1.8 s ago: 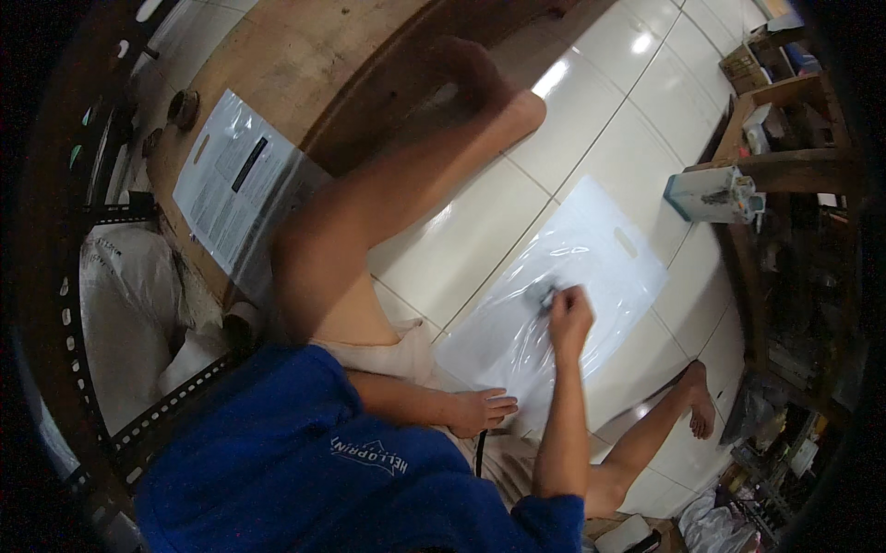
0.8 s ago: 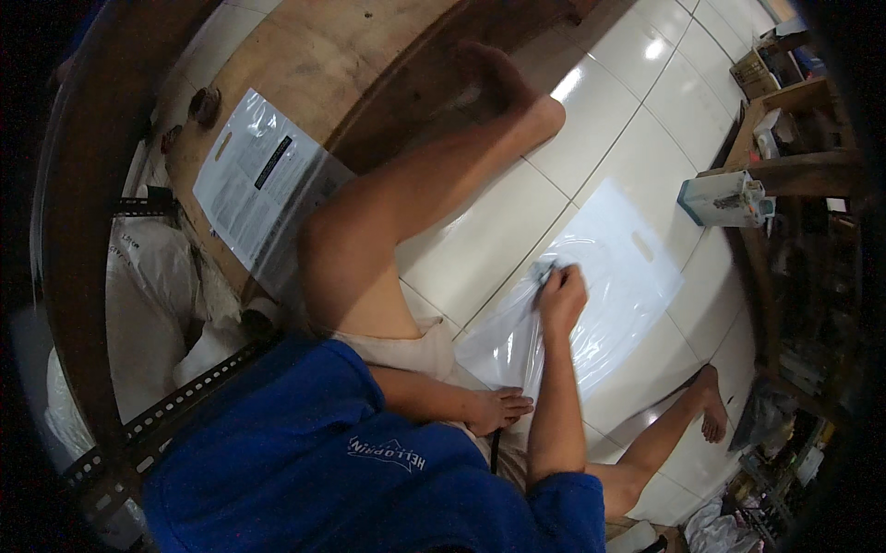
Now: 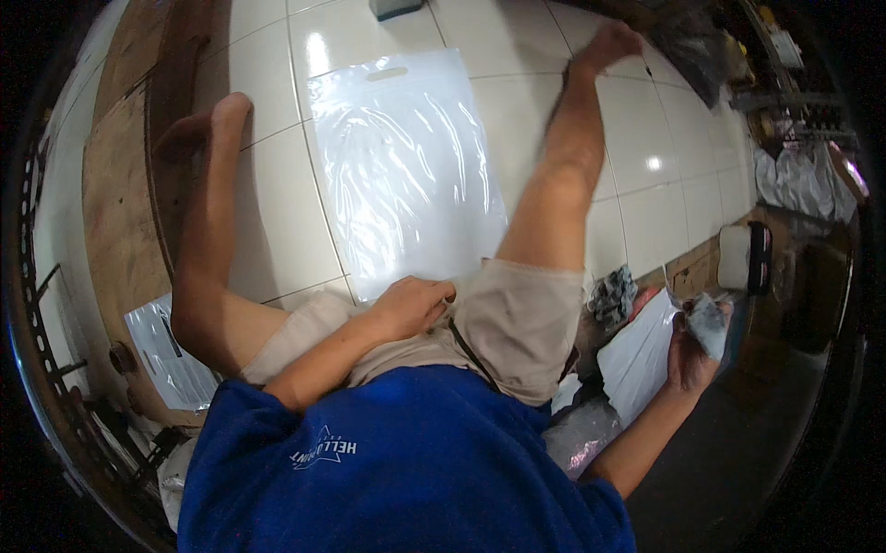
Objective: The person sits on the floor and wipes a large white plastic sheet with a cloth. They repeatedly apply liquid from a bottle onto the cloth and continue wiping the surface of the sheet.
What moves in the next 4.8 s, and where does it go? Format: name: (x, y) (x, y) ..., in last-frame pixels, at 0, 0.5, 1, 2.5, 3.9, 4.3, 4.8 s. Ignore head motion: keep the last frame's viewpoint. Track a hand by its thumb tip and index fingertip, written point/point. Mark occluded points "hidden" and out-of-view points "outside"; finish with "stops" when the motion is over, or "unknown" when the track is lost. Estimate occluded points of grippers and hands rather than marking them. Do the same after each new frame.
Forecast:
stained blue-grey cloth: (709, 324) (582, 340) (580, 335) hidden hidden hidden hidden
folded white cloth: hidden hidden (567, 387) (433, 235) (489, 78) (505, 54) (464, 58)
rectangular plastic bottle: (397, 7) (397, 7) (397, 7) (397, 7) outside outside (350, 65)
left hand: (442, 313)/(442, 304) (420, 340)/(414, 341) (359, 265)/(360, 268) (424, 247)/(429, 210) outside (401, 20)/outside (396, 82)/(406, 37)
right hand: (715, 325)/(718, 308) (601, 350)/(602, 352) (554, 393)/(568, 388) (442, 234)/(431, 216) (497, 71)/(497, 60) (511, 50)/(504, 45) (473, 70)/(459, 69)

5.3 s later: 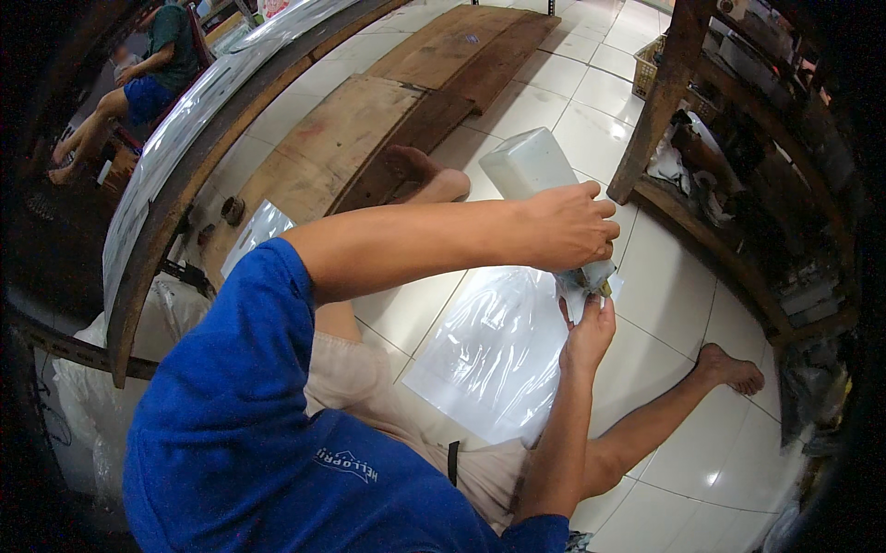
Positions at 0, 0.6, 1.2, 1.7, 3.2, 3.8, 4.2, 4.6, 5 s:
folded white cloth: (576, 297) (583, 290) (585, 288) (591, 282) (583, 401) (510, 410) (519, 393) (581, 297) (532, 386)
rectangular plastic bottle: (548, 200) (583, 190) (592, 191) (564, 190) (612, 187) stops
left hand: (582, 255)/(592, 247) (601, 253)/(604, 246) (604, 254)/(605, 249) (582, 233)/(605, 222) (478, 413)/(504, 381) (477, 456)/(501, 437) (474, 460)/(501, 441) stops
right hand: (595, 294)/(589, 281) (603, 288)/(600, 275) (602, 287)/(602, 274) (610, 282)/(604, 272) (577, 406)/(580, 401) (513, 423)/(518, 409) (522, 401)/(524, 393) (582, 302)/(585, 294) (536, 394)/(542, 382)

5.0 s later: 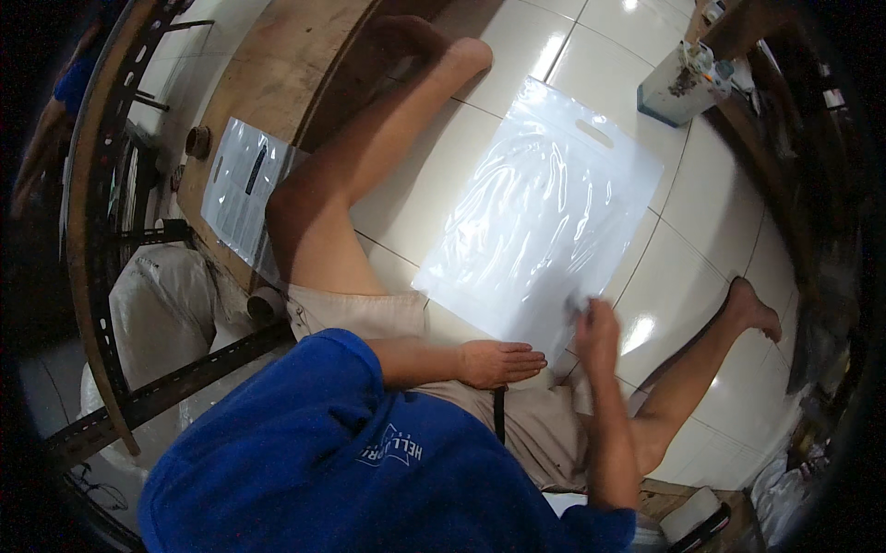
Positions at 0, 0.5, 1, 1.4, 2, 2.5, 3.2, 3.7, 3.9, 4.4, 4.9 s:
folded white cloth: (576, 306) (628, 213) (564, 321) (582, 273) (521, 327) (622, 171) (622, 168) (555, 247) (605, 164) (533, 287) (545, 249)
right hand: (580, 314)/(587, 301) (630, 219)/(635, 209) (571, 333)/(575, 316) (584, 283)/(588, 271) (531, 335)/(529, 321) (624, 180)/(626, 171) (626, 176)/(626, 169) (558, 259)/(562, 245) (604, 172)/(608, 163) (538, 298)/(538, 283) (550, 260)/(555, 247)

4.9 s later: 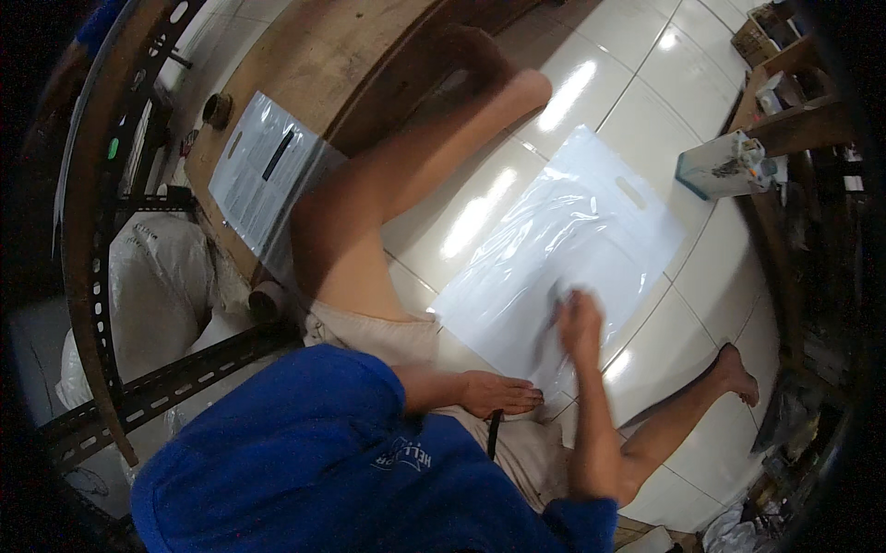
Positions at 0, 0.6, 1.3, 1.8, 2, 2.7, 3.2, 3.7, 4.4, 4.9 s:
folded white cloth: (561, 293) (622, 206) (518, 308) (594, 218) (510, 333) (508, 334) (550, 277) (584, 220) (572, 203) (492, 299)
left hand: (504, 418)/(533, 406) (504, 420)/(530, 409) (466, 402)/(483, 367) (471, 393)/(492, 363) (469, 393)/(487, 363) (463, 396)/(477, 366) (464, 391)/(482, 363) (464, 396)/(479, 368) (459, 395)/(469, 363) (460, 396)/(467, 363)
right hand: (563, 305)/(570, 292) (621, 214)/(625, 207) (517, 319)/(521, 306) (596, 223)/(601, 218) (512, 345)/(514, 330) (516, 340)/(517, 331) (552, 286)/(557, 274) (583, 230)/(589, 220) (570, 212)/(576, 201) (497, 312)/(498, 300)

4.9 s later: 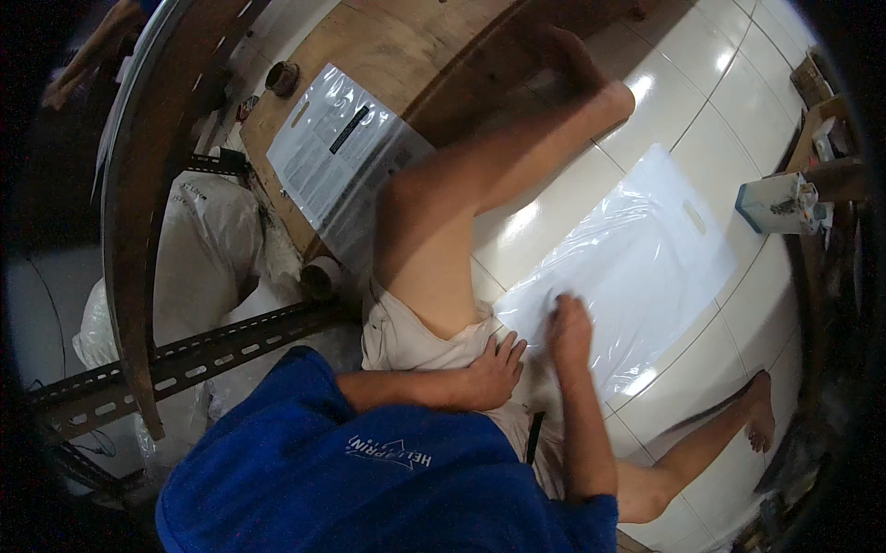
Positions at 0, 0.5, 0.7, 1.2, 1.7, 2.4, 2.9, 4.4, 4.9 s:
folded white cloth: (554, 300) (576, 263) (533, 292) (621, 240) (585, 279) (549, 237) (515, 273) (589, 210) (534, 259)
left hand: (507, 392)/(518, 360) (507, 390)/(519, 360) (505, 386)/(514, 363) (521, 363)/(531, 322) (529, 341)/(544, 302) (502, 331)/(511, 291) (499, 336)/(511, 295) (483, 351)/(502, 312) (506, 319)/(527, 278)
right hand: (557, 314)/(560, 302) (577, 277)/(583, 257) (536, 305)/(539, 290) (621, 245)/(622, 244) (585, 290)/(588, 283) (554, 253)/(557, 239) (525, 280)/(524, 269) (592, 222)/(594, 209) (544, 274)/(543, 261)

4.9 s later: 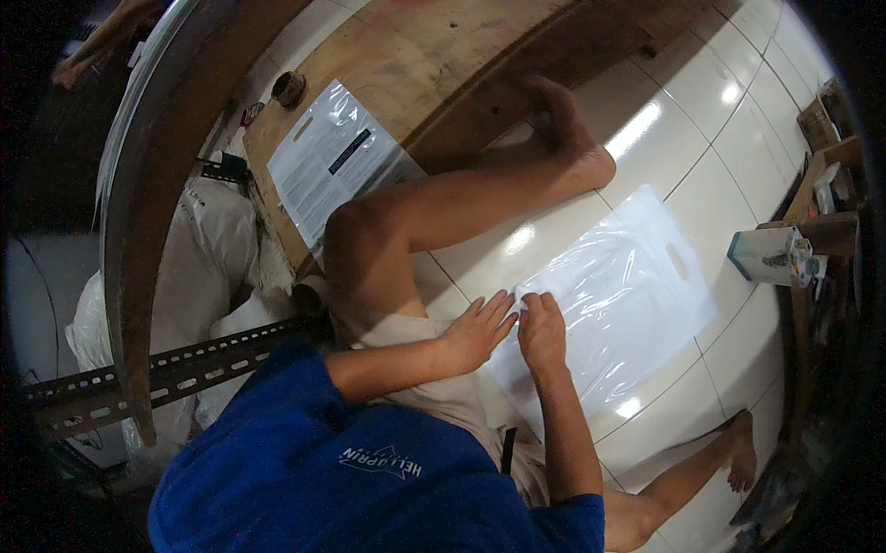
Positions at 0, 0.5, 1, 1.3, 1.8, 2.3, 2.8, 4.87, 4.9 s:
folded white cloth: (522, 296) (617, 234) (615, 226) (559, 255) (591, 230) (668, 304) (655, 284) (611, 211) (614, 215)
left hand: (490, 351)/(514, 313) (479, 360)/(502, 320) (471, 367)/(490, 333) (471, 367)/(491, 333) (565, 268)/(581, 221) stops
right hand: (530, 311)/(530, 299) (618, 243)/(623, 234) (613, 233)/(617, 223) (564, 263)/(563, 251) (588, 237)/(598, 224) (664, 304)/(668, 306) (652, 286)/(657, 282) (621, 227)/(620, 219) (621, 226)/(619, 218)

